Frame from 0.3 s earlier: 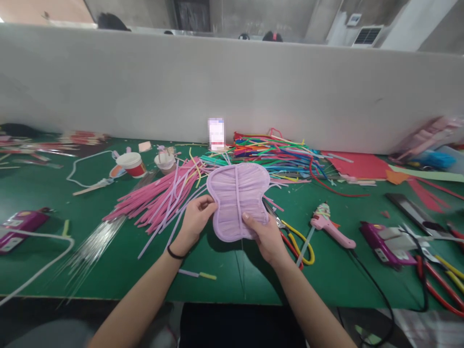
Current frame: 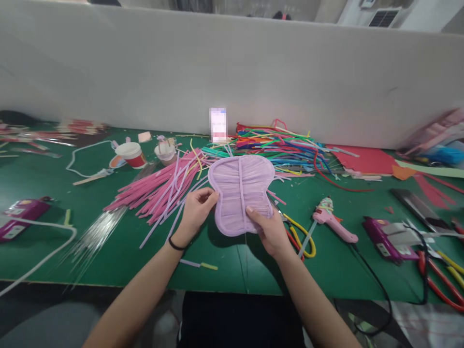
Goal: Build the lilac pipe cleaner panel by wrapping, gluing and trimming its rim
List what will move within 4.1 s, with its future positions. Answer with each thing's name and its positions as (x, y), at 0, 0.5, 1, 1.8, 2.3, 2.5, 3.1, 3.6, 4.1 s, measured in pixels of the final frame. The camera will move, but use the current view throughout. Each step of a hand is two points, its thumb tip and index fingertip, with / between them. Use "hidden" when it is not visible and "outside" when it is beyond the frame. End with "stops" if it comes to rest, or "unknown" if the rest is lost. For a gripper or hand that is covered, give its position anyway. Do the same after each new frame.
lilac butterfly-shaped pipe cleaner panel: (241, 194) (243, 195) (243, 194) (239, 192) (242, 189) (234, 191) (238, 185) (244, 178) (255, 190)
left hand: (220, 195)/(216, 205) (220, 200)/(223, 198) (220, 198)/(219, 201) (221, 192)/(214, 206) (226, 194)/(226, 193) (220, 190)/(218, 178) (227, 203)/(229, 193) (219, 205)/(229, 193) (243, 239)/(252, 210)
right hand: (247, 209)/(247, 199) (251, 209)/(251, 198) (249, 210)/(249, 200) (245, 208)/(244, 198) (265, 195)/(247, 191) (248, 204)/(241, 206) (249, 203)/(245, 201) (270, 200)/(251, 190) (265, 196)/(255, 194)

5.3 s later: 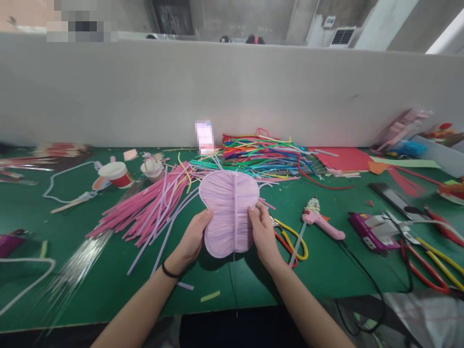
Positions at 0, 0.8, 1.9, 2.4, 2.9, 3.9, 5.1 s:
lilac butterfly-shaped pipe cleaner panel: (231, 213) (230, 245) (228, 231) (220, 214) (216, 208) (189, 185) (185, 181)
red and yellow handled scissors: (286, 236) (286, 236) (286, 236) (286, 236) (272, 226) (254, 223) (245, 230)
left hand: (217, 210)/(225, 211) (225, 204)/(223, 206) (216, 201)/(223, 202) (203, 195)/(208, 190) (199, 195)/(203, 188) (167, 184)/(168, 176) (157, 178)/(158, 173)
right hand: (250, 207)/(250, 199) (261, 201)/(238, 204) (261, 198)/(251, 197) (317, 226)/(320, 218) (281, 241)/(285, 238) (257, 234)/(273, 227) (249, 244)/(261, 232)

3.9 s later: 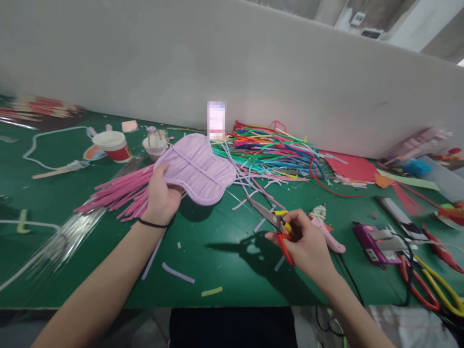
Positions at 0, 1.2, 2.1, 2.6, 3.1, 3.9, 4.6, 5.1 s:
lilac butterfly-shaped pipe cleaner panel: (196, 169) (195, 164) (207, 183) (208, 186) (207, 184) (206, 181) (204, 175) (216, 180)
red and yellow handled scissors: (278, 223) (264, 229) (250, 224) (246, 225) (247, 224) (244, 221) (267, 214) (272, 214)
left hand: (172, 165)/(174, 156) (164, 156)/(166, 150) (187, 172)/(190, 166) (189, 174)/(191, 167) unknown
right hand: (268, 232)/(285, 227) (259, 242)/(270, 231) (247, 231)/(260, 225) (241, 231)/(255, 226) (242, 230)/(255, 225) (244, 223)/(254, 229) (254, 214)/(262, 206) (229, 226)/(228, 223)

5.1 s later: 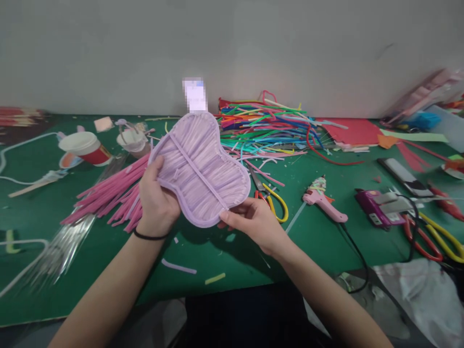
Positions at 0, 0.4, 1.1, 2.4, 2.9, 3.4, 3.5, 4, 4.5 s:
lilac butterfly-shaped pipe cleaner panel: (199, 169) (196, 167) (196, 170) (202, 177) (204, 178) (205, 177) (205, 177) (205, 177) (229, 175)
left hand: (165, 157)/(168, 148) (162, 155)/(166, 152) (163, 155)/(165, 150) (170, 159)/(173, 156) (170, 159)/(172, 157) (172, 160)/(174, 158) (171, 159)/(174, 157) (175, 159)/(176, 155) (207, 171)/(196, 158)
right hand: (217, 217)/(219, 213) (222, 216)/(222, 216) (220, 225)/(220, 213) (221, 225)/(222, 220) (218, 226)/(224, 225) (220, 219)/(221, 226) (219, 220)/(221, 227) (224, 215)/(224, 224) (236, 201)/(235, 203)

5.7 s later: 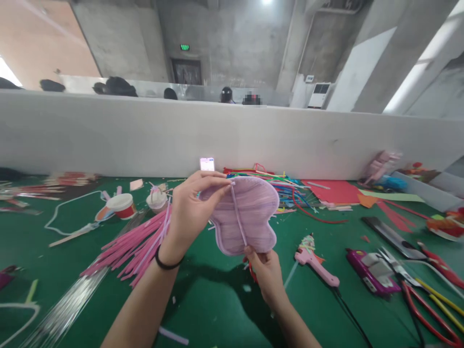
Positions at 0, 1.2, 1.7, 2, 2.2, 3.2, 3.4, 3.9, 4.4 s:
lilac butterfly-shaped pipe cleaner panel: (242, 215) (242, 228) (233, 229) (230, 227) (226, 225) (203, 223) (215, 236) (254, 229) (241, 245)
left hand: (230, 186)/(233, 184) (233, 212)/(233, 200) (230, 200)/(230, 189) (225, 194)/(225, 189) (222, 192)/(221, 190) (195, 190)/(195, 187) (216, 199)/(216, 197) (202, 193)/(202, 192) (200, 229)/(198, 225)

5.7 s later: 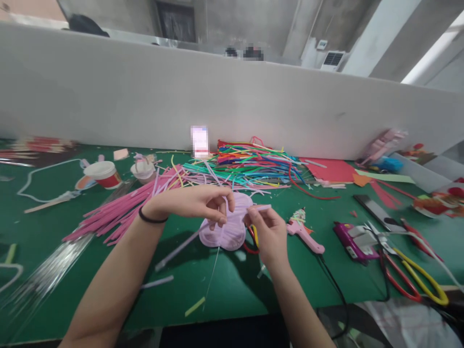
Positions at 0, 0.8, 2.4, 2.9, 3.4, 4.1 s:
pink hot glue gun: (303, 233) (303, 233) (303, 233) (306, 230) (307, 222) (304, 199)
long lilac pipe cleaner: (212, 223) (258, 219) hidden hidden hidden hidden
left hand: (230, 223)/(231, 215) (226, 213)/(224, 217) (280, 222)/(268, 220) (300, 228)/(286, 225) (295, 229)/(295, 228) (215, 220)/(205, 213)
right hand: (250, 209)/(248, 213) (261, 224)/(262, 220) unknown

